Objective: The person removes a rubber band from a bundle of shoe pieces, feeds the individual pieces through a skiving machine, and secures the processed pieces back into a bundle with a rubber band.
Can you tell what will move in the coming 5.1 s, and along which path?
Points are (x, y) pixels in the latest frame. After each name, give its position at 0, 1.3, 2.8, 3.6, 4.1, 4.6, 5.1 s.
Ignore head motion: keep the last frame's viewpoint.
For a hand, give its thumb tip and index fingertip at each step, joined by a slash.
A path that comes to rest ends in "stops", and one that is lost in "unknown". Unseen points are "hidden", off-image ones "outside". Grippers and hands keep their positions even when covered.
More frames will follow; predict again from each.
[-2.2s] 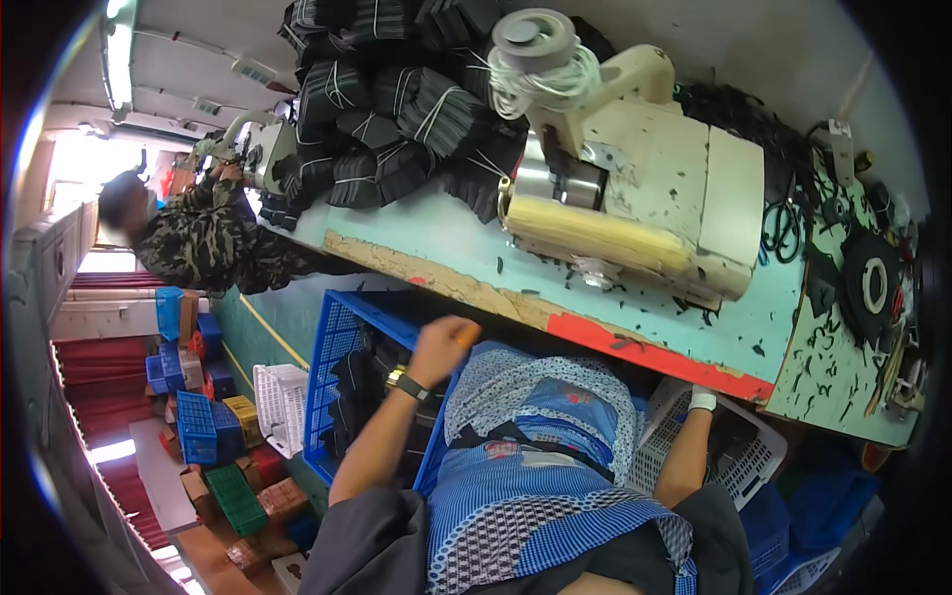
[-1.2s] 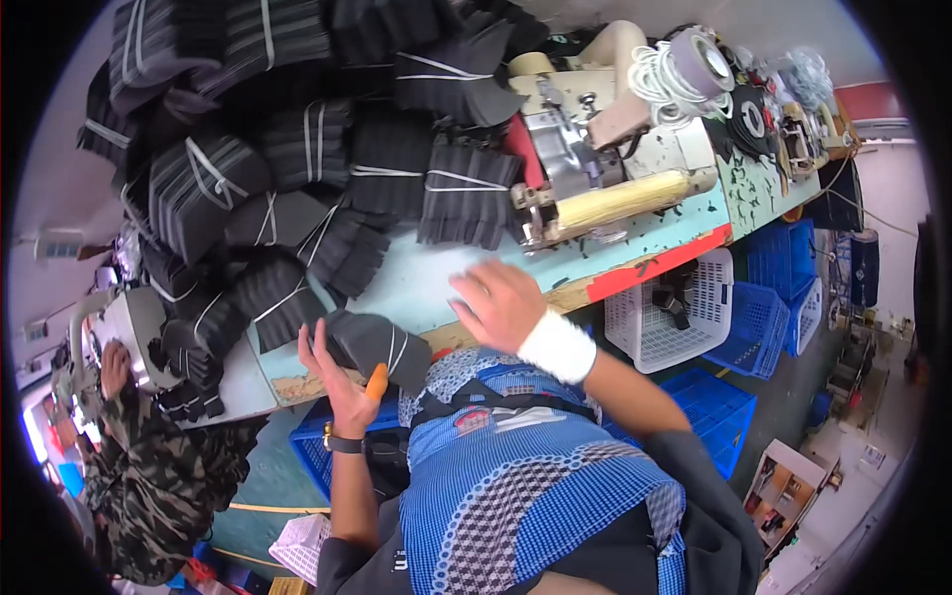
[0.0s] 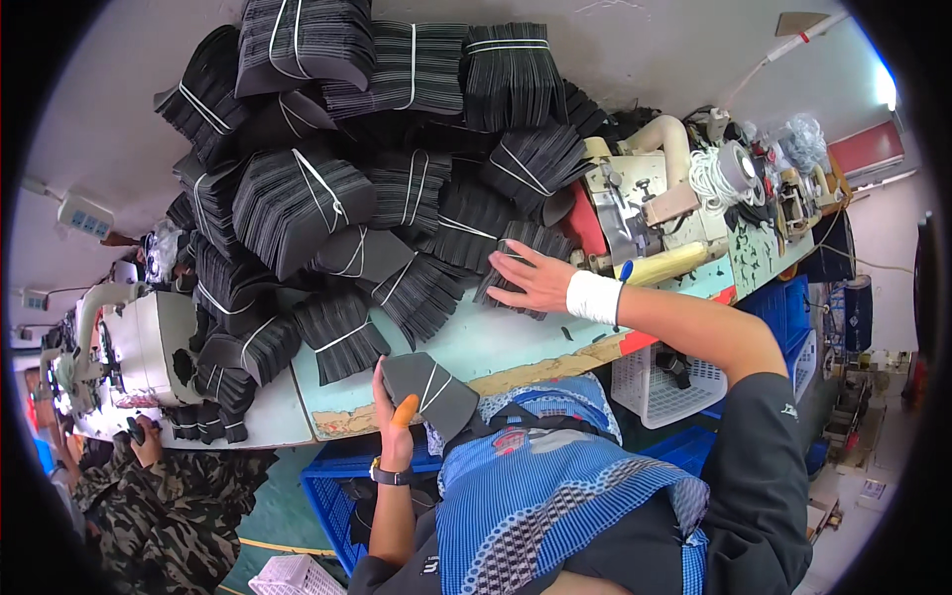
stack of black shoe pieces: (430, 393) (594, 389) (500, 421) (512, 443) (496, 427) (482, 428) (516, 386)
white rubber band: (433, 390) (598, 402) (496, 433) (518, 463) (503, 463) (503, 395) (533, 424)
left hand: (413, 394)/(382, 361) (565, 437)/(544, 376) (454, 397)/(499, 382) (469, 407)/(489, 360) (430, 399)/(486, 389) (412, 401)/(457, 388) (533, 396)/(473, 364)
right hand: (523, 293)/(487, 286) (596, 433)/(600, 348) (529, 459)/(541, 452) (532, 491)/(587, 489) (528, 490)/(563, 486) (521, 466)/(552, 462) (541, 416)/(531, 404)

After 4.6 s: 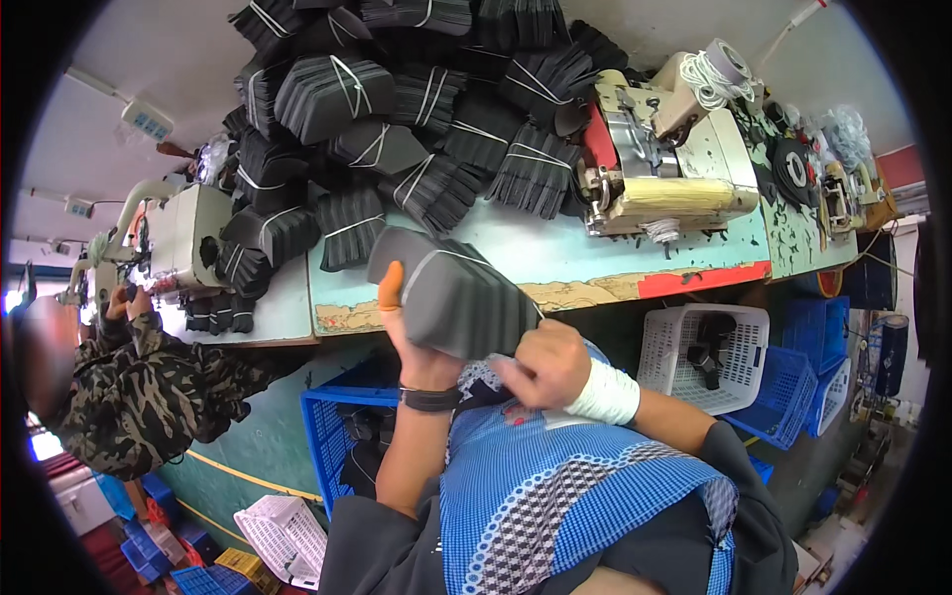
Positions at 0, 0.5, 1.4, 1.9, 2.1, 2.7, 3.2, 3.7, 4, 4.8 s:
stack of black shoe pieces: (454, 297) (500, 267) (502, 296) (491, 287) (483, 287) (434, 300) (446, 292) (428, 291) (442, 291) (420, 296)
white rubber band: (483, 269) (526, 343) hidden hidden hidden hidden hidden hidden hidden hidden
left hand: (392, 263)/(438, 255) (521, 288)/(460, 239) (472, 282)/(463, 258) (501, 278)/(441, 273) (498, 274)/(438, 271) (457, 284)/(398, 278) (448, 286)/(397, 280) (422, 285)/(386, 269) (437, 284)/(388, 264) (422, 292)/(387, 293)
right hand: (495, 365)/(532, 369) (537, 336)/(529, 324) (502, 303)/(561, 258) (519, 277)/(508, 287) (516, 273)/(504, 286) (574, 272)/(590, 244) (466, 301)/(482, 298) (440, 296)/(457, 288) (472, 283)/(461, 289) (431, 311)/(454, 297)

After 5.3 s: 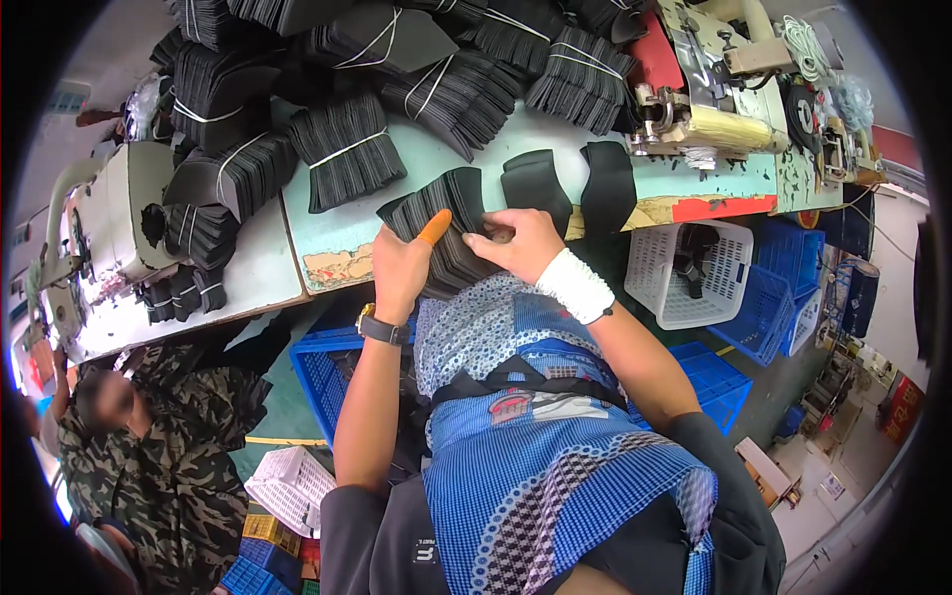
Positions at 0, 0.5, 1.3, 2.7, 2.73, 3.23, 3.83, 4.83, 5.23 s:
stack of black shoe pieces: (443, 226) (438, 216) (467, 246) (484, 220) (482, 222) (480, 243) (490, 224) (476, 216) (499, 208)
left hand: (445, 221)/(426, 233) (460, 221)/(398, 225) (443, 218)/(464, 214) (486, 211)/(498, 191) (484, 212)/(495, 192) (459, 208)/(473, 203) (480, 182)/(513, 196) (483, 196)/(488, 196) (503, 228)/(503, 199)
right hand: (467, 246)/(488, 222) (467, 232)/(473, 207) (500, 226)/(489, 228) (508, 244)/(527, 209) (510, 245)/(527, 211) (495, 229)/(487, 224) (511, 241)/(533, 204) (486, 235)/(491, 228) (565, 215)/(576, 210)

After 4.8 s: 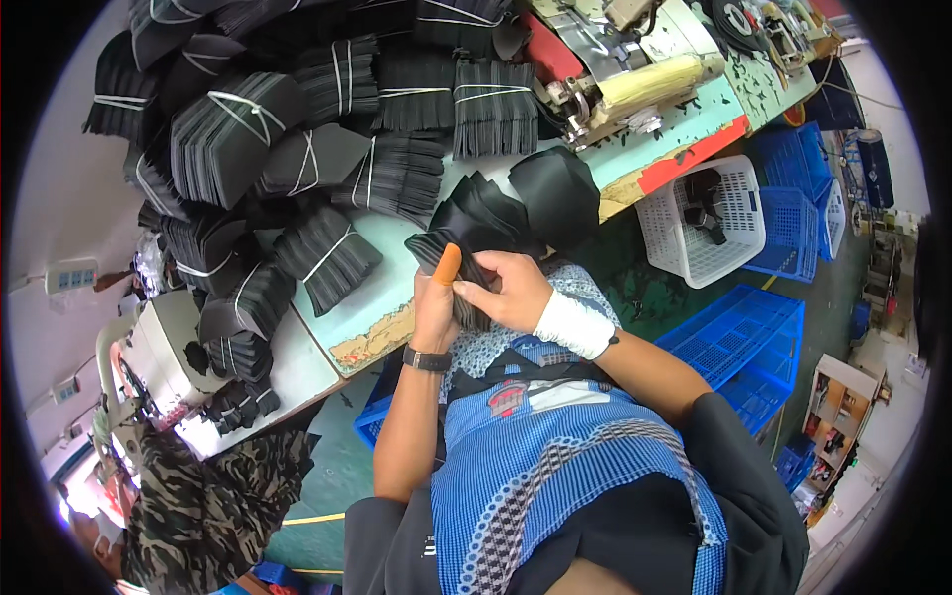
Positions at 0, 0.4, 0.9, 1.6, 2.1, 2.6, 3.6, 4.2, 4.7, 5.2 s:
stack of black shoe pieces: (451, 271) (468, 256) (562, 202) (694, 242) (698, 199) (670, 195) (624, 149) (620, 147) (631, 151) (628, 150)
smaller stack of black shoe pieces: (483, 213) (483, 213) (468, 236) (460, 250) (460, 250) (460, 250) hidden hidden hidden hidden
left hand: (452, 252)/(459, 249) (478, 271)/(473, 246) (497, 245)/(445, 246) (722, 249)/(686, 168) (722, 179)/(708, 134) (709, 182)/(667, 143) (582, 118)/(582, 134) (567, 130)/(557, 136) (573, 127)/(566, 134) (540, 130)/(539, 139)
right hand: (458, 286)/(466, 276) (524, 240)/(535, 231) (557, 228)/(575, 184) (705, 202)/(639, 216) (705, 163)/(651, 166) (704, 158)/(628, 177) (658, 137)/(639, 152) (663, 134)/(643, 142) (667, 134)/(645, 140) (669, 127)/(646, 131)

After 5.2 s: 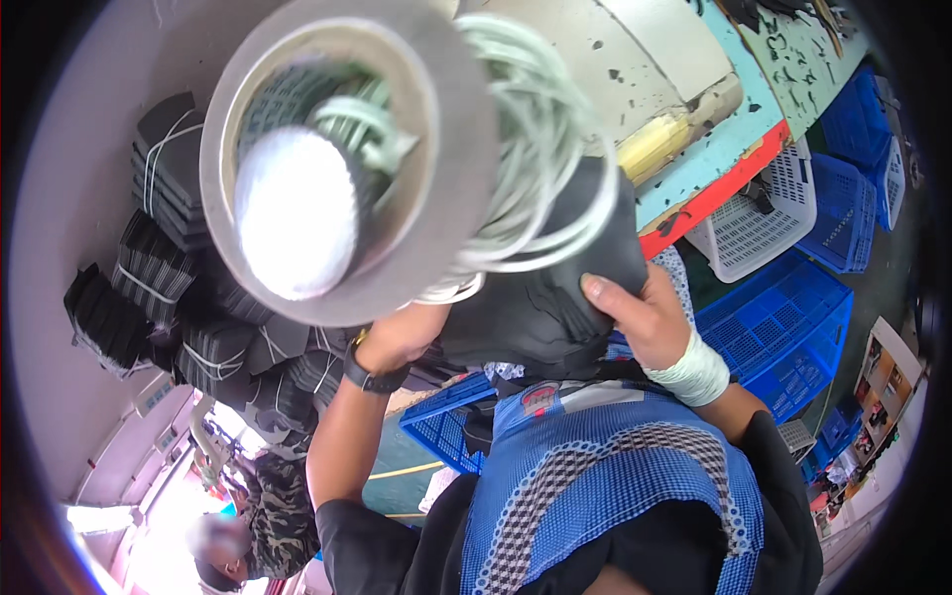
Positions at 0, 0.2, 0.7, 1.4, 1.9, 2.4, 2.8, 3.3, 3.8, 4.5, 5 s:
stack of black shoe pieces: (547, 290) (516, 277) (503, 282) (556, 277) (554, 282) (571, 265) (567, 260) (595, 249) (615, 235) (636, 323) (619, 383)
left hand: (447, 268)/(460, 256) (438, 287)/(458, 264) (422, 279)/(446, 272) (470, 289)/(478, 267) (460, 290)/(475, 282) (467, 296)/(480, 279) (473, 291)/(480, 270) (475, 293)/(483, 288) (447, 271)/(471, 290) (632, 378)/(644, 298) (557, 465)/(517, 264)
right hand: (590, 284)/(568, 273) (555, 295)/(549, 275) (531, 292)/(521, 266) (591, 300)/(573, 279) (583, 304)/(576, 261) (586, 297)/(608, 236) (584, 299)/(606, 234) (595, 297)/(620, 227) (598, 299)/(626, 226) (677, 333)/(647, 291) (629, 443)/(607, 338)

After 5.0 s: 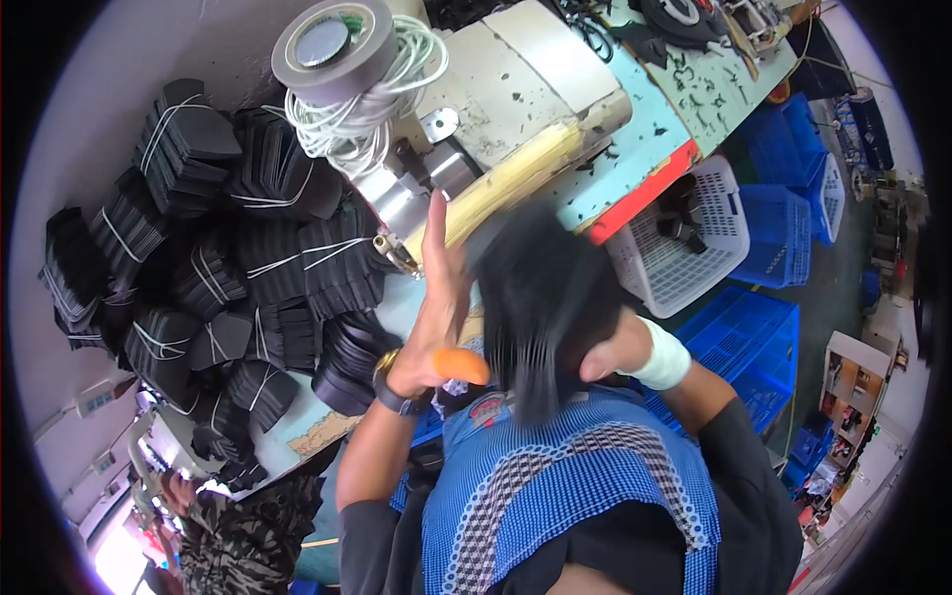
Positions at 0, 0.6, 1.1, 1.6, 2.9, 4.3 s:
stack of black shoe pieces: (543, 305) (505, 374) (488, 352) (513, 319) (419, 300) hidden
left hand: (488, 361)/(446, 205) (488, 437)/(516, 339) (495, 381)/(483, 312) (525, 349)/(503, 286) (392, 248)/(403, 241) (380, 217)/(389, 213)
right hand: (564, 364)/(527, 270) (528, 364)/(472, 369) (613, 250)/(599, 254) (618, 171)/(610, 173) (456, 295)/(439, 305) (475, 275)/(457, 264)

